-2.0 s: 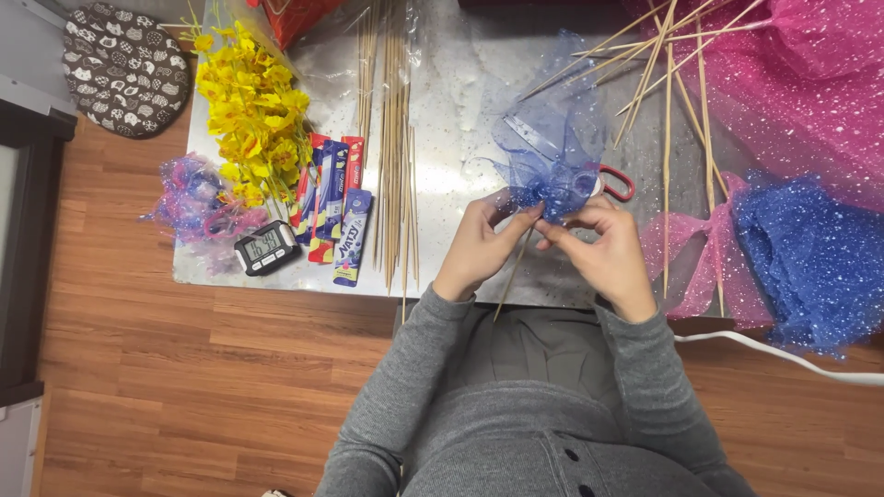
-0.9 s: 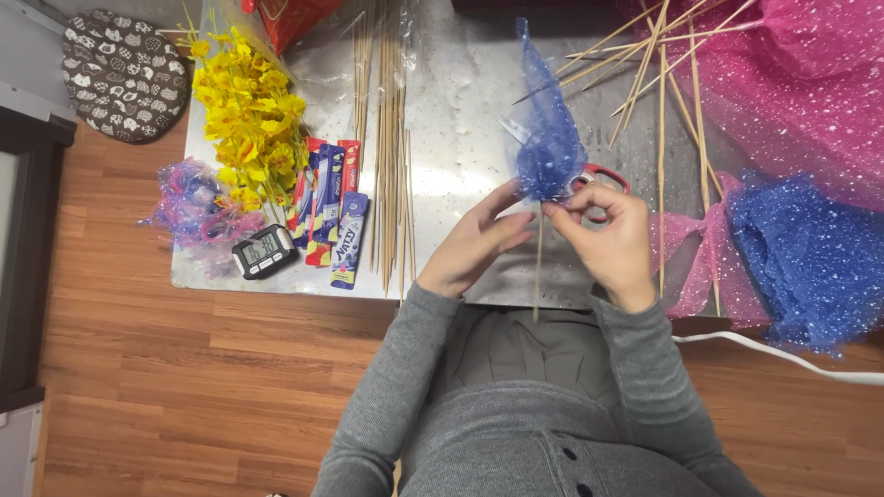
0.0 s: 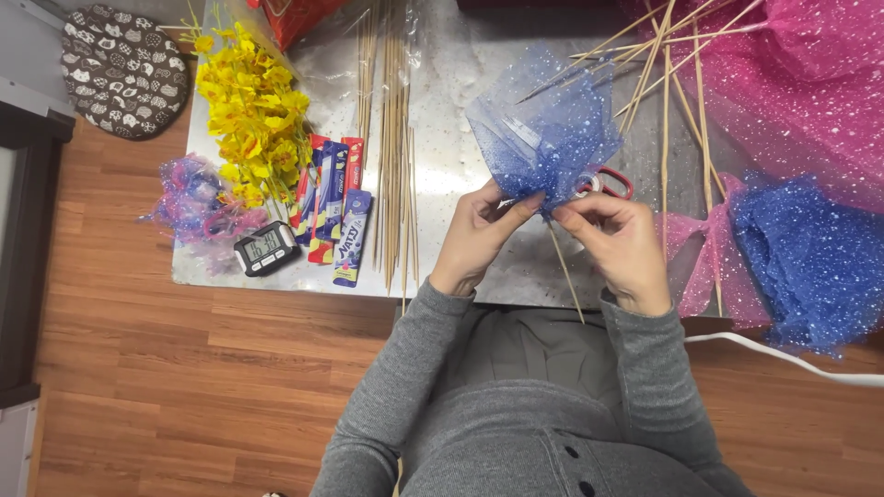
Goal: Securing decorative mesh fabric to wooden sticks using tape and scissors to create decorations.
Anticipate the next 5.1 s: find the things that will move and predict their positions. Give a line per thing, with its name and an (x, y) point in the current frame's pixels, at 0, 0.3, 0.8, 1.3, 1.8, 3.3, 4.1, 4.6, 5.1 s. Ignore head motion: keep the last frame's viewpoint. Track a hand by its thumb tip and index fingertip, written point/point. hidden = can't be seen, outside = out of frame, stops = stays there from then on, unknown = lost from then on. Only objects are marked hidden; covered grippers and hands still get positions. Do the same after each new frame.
left hand: (552, 198)/(551, 179) (547, 204)/(552, 181) (553, 220)/(530, 193) (551, 207)/(542, 204) (545, 197)/(543, 188) (550, 201)/(545, 192) (556, 209)/(527, 193) (545, 198)/(544, 191) (550, 209)/(552, 185)
right hand: (548, 210)/(551, 213) (544, 217)/(548, 224) (557, 210)/(564, 221) (556, 227)/(556, 230) (546, 216)/(545, 220) stops

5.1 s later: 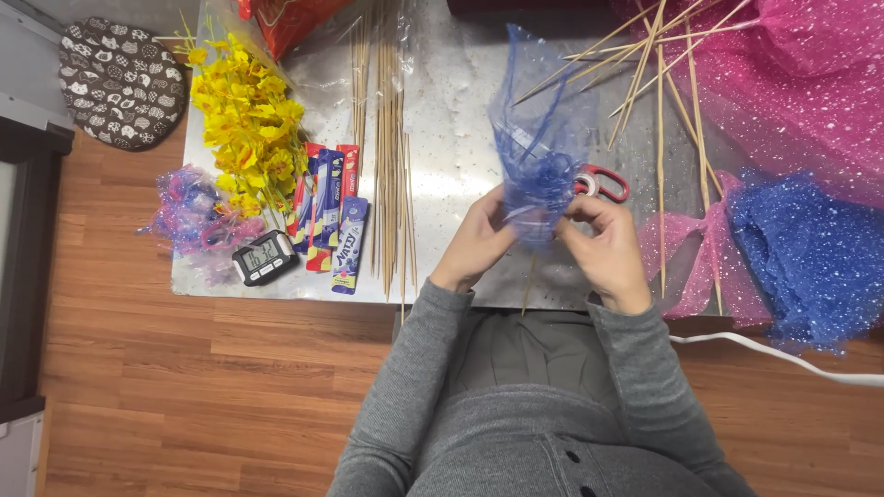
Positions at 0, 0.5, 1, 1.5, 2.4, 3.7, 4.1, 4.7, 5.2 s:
blue glitter mesh flower on a wooden stick: (540, 191) (528, 180) (552, 191) (553, 178) (554, 181) (549, 171) (546, 168) (552, 162) (541, 174)
left hand: (543, 212)/(545, 187) (557, 202)/(538, 190) (554, 212)/(565, 213) (546, 205)/(531, 199) (549, 203)/(537, 190) (551, 196)/(555, 203) (543, 191)/(547, 196) (539, 182)/(565, 188) (547, 196)/(551, 182)
right hand: (546, 219)/(549, 217) (535, 220)/(540, 222) (534, 243)/(536, 234) (539, 223)/(554, 227) (535, 201)/(549, 195) (545, 223)/(547, 233) (546, 205)/(552, 209) (533, 203)/(538, 198) (542, 213)/(550, 221)

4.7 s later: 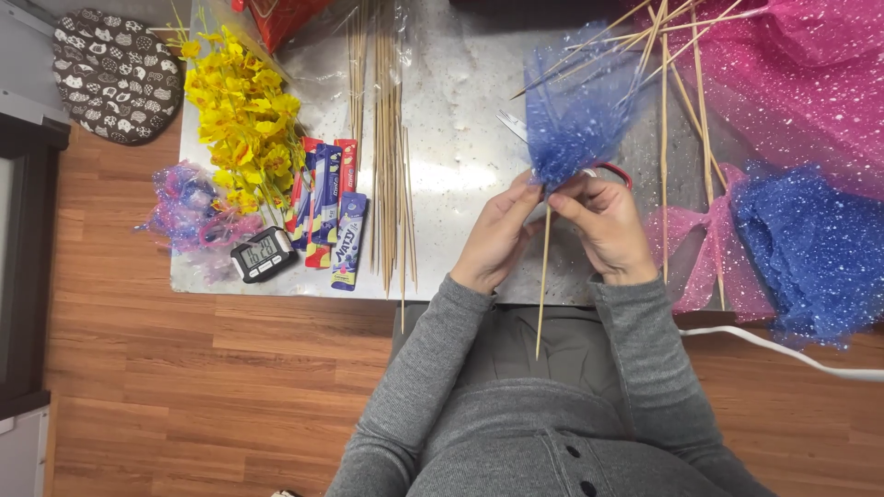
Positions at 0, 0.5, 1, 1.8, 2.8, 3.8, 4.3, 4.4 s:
blue glitter mesh flower on a wooden stick: (555, 157) (544, 170) (547, 160) (550, 158) (559, 176) (549, 166) (569, 165) (578, 173)
left hand: (541, 179)/(568, 184) (550, 192)/(554, 178) (552, 194)/(540, 188) (552, 201)/(525, 188) (549, 192)/(555, 185) (544, 211)/(545, 192) (561, 189)/(563, 185) (564, 189)/(573, 194)
right hand: (536, 200)/(541, 194) (545, 209)/(552, 217) (538, 206)/(548, 204) (548, 208)/(554, 213) (545, 211)/(547, 191) (549, 210)/(547, 212) (542, 214)/(547, 205) (542, 215)/(543, 184)

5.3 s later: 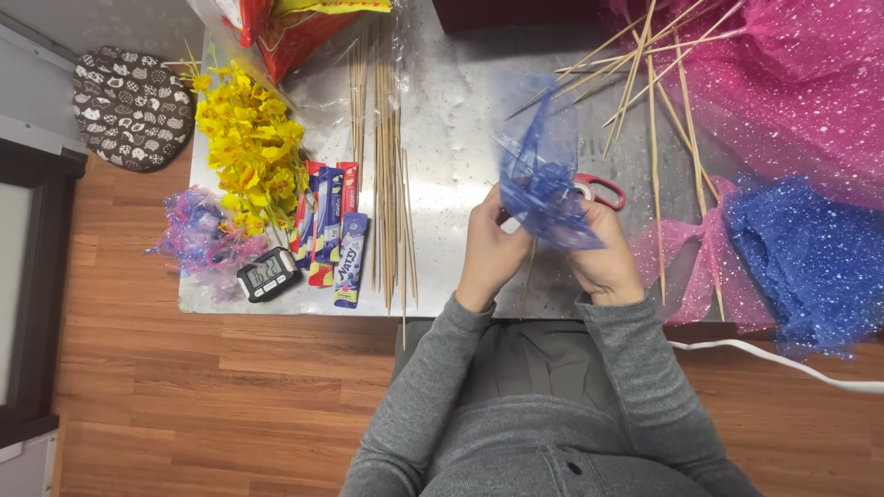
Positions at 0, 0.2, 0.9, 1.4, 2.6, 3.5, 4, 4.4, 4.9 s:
blue glitter mesh flower on a wooden stick: (544, 196) (533, 197) (549, 200) (555, 207) (554, 227) (568, 236) stops
left hand: (561, 206)/(551, 194) (551, 200)/(546, 188) (553, 211)/(562, 212) (544, 250)/(543, 218) (537, 230)/(526, 211) (546, 241)/(549, 183) (573, 287)/(564, 253) (570, 246)/(565, 230) (568, 255)/(550, 223)
right hand: (530, 222)/(538, 209) (522, 239)/(540, 218) (549, 241)/(538, 223) (547, 252)/(546, 240) (550, 266)/(539, 265) (562, 266)/(552, 283) (564, 269)/(552, 277) (584, 274)/(600, 234) (567, 264)/(571, 248)

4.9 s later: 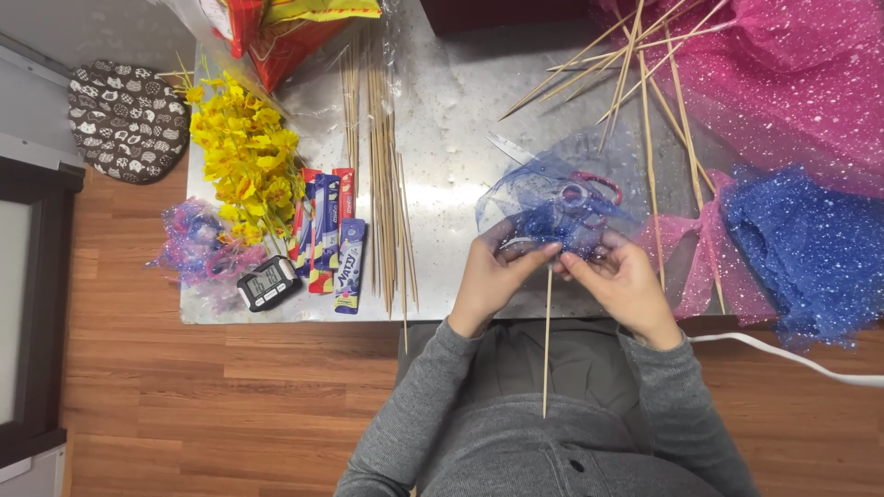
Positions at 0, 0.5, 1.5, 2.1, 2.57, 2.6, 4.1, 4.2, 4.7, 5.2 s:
blue glitter mesh flower on a wooden stick: (557, 228) (556, 228) (554, 211) (572, 199) (593, 184) (593, 182) (602, 144) (606, 133) (683, 29) outside
left hand: (561, 252)/(543, 221) (561, 258)/(547, 233) (550, 235)/(535, 204) (565, 230)/(555, 215) (567, 225)/(579, 199) (565, 226)/(577, 199) (557, 192)/(569, 181) (560, 175)/(578, 145) (648, 104)/(648, 46) (721, 39)/(702, 37)
right hand: (561, 261)/(565, 245) (603, 214)/(620, 176) (580, 243)/(593, 219) (634, 149)/(641, 128) (648, 108)/(632, 78) (647, 103)/(627, 100) (684, 62)/(650, 46) (691, 48)/(661, 24) (721, 111)/(714, 67) (664, 116)/(658, 112)

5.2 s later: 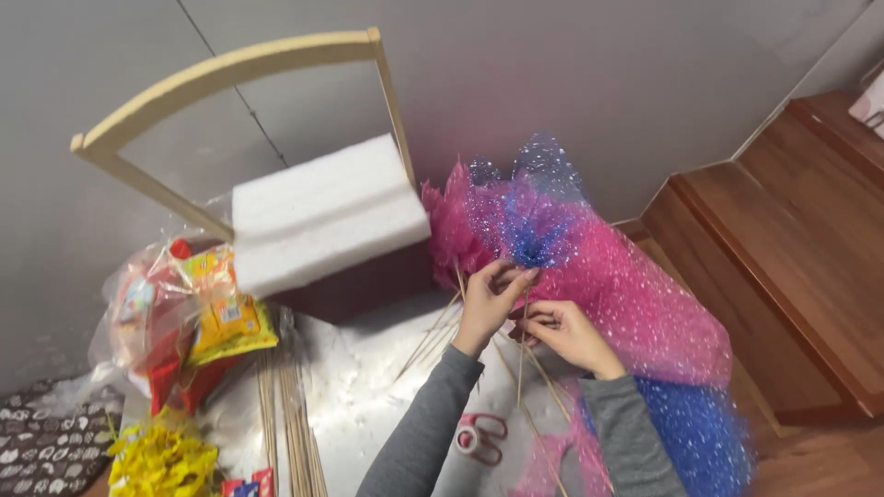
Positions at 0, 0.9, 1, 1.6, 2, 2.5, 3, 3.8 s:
blue glitter mesh flower on a wooden stick: (532, 246) (597, 151) (594, 153) (669, 108) (693, 135) (663, 164) (673, 164) (673, 164)
left hand: (536, 273)/(527, 266) (549, 252)/(545, 233) (547, 242)/(542, 221) (543, 224)/(543, 215) (572, 213)/(568, 193) (566, 215)/(563, 207) (575, 212)/(573, 207) (565, 209)/(563, 205)
right hand: (517, 325)/(513, 320) (575, 229)/(572, 220) (576, 227)/(572, 218) (616, 192)/(614, 182) (639, 213)/(639, 207) (618, 234)/(631, 224) (584, 196)/(582, 197) (577, 195)/(567, 191)

